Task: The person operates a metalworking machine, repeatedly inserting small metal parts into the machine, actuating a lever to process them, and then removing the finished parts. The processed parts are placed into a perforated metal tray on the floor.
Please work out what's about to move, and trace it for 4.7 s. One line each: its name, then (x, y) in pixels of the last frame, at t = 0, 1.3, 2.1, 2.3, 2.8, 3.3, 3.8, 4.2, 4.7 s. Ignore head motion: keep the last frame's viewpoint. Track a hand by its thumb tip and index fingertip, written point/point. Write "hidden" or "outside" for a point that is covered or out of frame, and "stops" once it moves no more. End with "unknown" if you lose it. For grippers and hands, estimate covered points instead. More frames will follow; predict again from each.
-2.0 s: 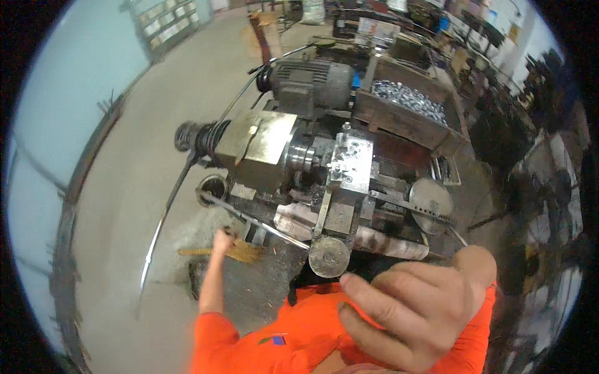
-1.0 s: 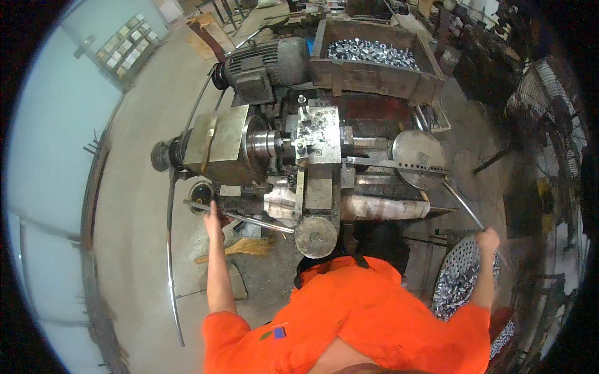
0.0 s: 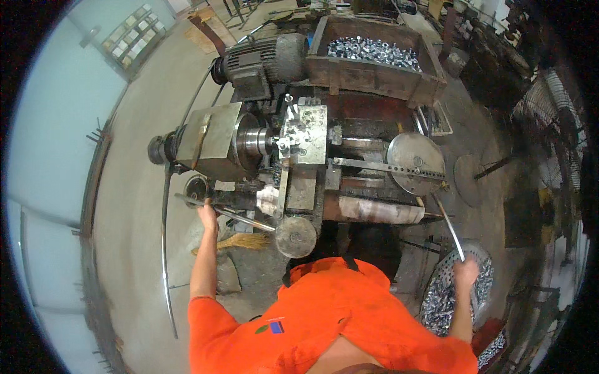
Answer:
long curved clamp lever: (164, 236) (164, 236) (175, 215) (177, 219) (169, 190) (174, 188) (172, 195) (172, 195) (176, 204)
steel feed lever on large disc: (452, 234) (484, 219) stops
small shiny metal part: (275, 141) (275, 141) (268, 139) (279, 137) (391, 152) hidden hidden hidden hidden
small shiny metal part: hidden hidden hidden hidden hidden hidden hidden (447, 282) (461, 231)
left hand: (207, 198)/(206, 198) (243, 226)/(236, 222) (190, 257)/(186, 265) (192, 257)/(184, 260) (182, 224)/(183, 227) (177, 225)/(179, 227) (179, 229)/(179, 228) (179, 227)/(181, 226) (184, 229)/(185, 229)
right hand: (459, 259)/(467, 252) (403, 192)/(403, 178) (274, 155)/(275, 147) (287, 141)/(292, 134) (386, 161)/(386, 135) (463, 282)/(468, 283) (460, 274)/(463, 275) (450, 279)/(457, 278) (457, 244)/(454, 235)

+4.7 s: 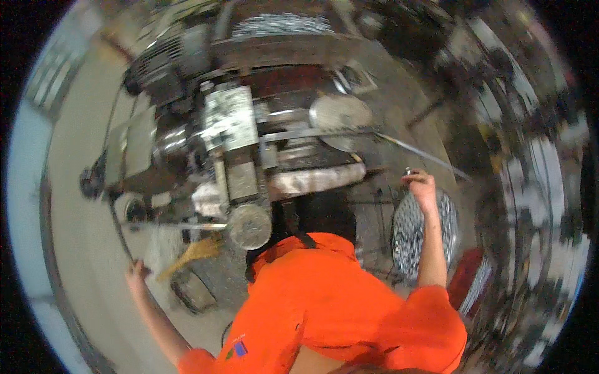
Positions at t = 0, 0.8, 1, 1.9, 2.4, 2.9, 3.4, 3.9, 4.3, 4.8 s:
long curved clamp lever: (122, 238) (135, 256) (135, 257) (118, 272) stops
steel feed lever on large disc: (426, 155) (426, 155) (426, 155) (426, 155) (428, 156) (400, 185) (385, 194) (411, 158) (427, 153) (427, 153)
small shiny metal part: (408, 173) (196, 133) (191, 134) (196, 136) stops
left hand: (139, 262)/(139, 262) (170, 305)/(164, 308) (166, 302)/(164, 307) (149, 257)/(146, 257) (179, 237)/(174, 234) (149, 218)/(157, 221) (150, 217)/(158, 222) (154, 215)/(161, 219) (166, 231)/(165, 234) (199, 233)/(192, 236)
right hand: (408, 185)/(402, 178) (204, 140)/(203, 136) (196, 139)/(199, 135) (271, 132)/(266, 126) (411, 151)/(413, 140) (409, 205)/(413, 204) (389, 222)/(393, 220) (425, 172)/(430, 165) (388, 173)/(399, 152) (373, 181)/(372, 171)

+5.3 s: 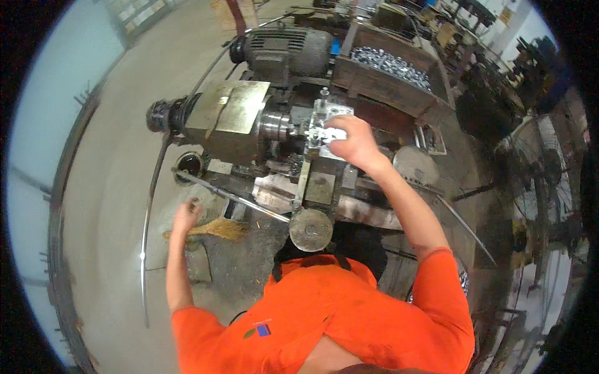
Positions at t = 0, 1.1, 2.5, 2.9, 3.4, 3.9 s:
long curved clamp lever: (148, 212) (170, 200) (158, 186) (171, 188) (171, 198) (170, 204)
small shiny metal part: (295, 130) (310, 117) hidden hidden hidden hidden
small shiny metal part: hidden hidden hidden hidden (343, 138) (291, 125)
left hand: (199, 208)/(194, 201) (178, 236)/(171, 239) (166, 210)/(166, 213) (178, 209)/(179, 210) (181, 229)/(170, 224) (183, 257)/(175, 257)
right hand: (335, 143)/(330, 127) (315, 129)/(318, 123) (437, 283)/(442, 284) (442, 283)/(446, 284) (358, 159)/(345, 146) (294, 132)/(294, 129)

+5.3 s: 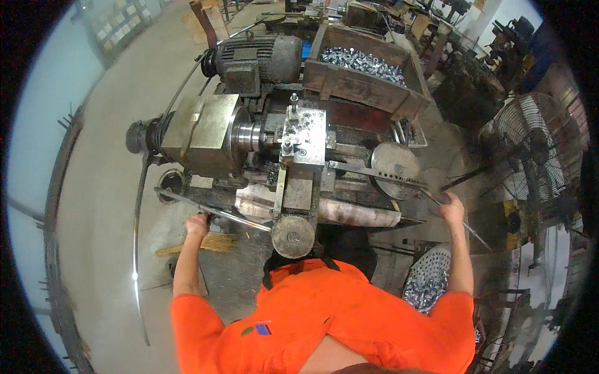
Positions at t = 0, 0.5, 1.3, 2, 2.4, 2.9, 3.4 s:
steel feed lever on large disc: (459, 220) (430, 240) (416, 237) (457, 219) stops
small shiny metal part: (269, 138) (269, 138) (269, 138) (269, 138) (269, 138) (269, 138) (256, 138)
left hand: (205, 225)/(203, 219) (184, 193)/(186, 198) (185, 195)/(188, 201) (213, 222)/(203, 221) (221, 227)/(213, 225) (150, 222)/(147, 216) (123, 235)/(127, 245)
right hand: (442, 205)/(447, 194) (433, 257)/(438, 255) (418, 265)/(428, 254) (407, 240)/(415, 226) (406, 227)/(407, 218) (286, 145)/(284, 136) (263, 150)/(264, 145)

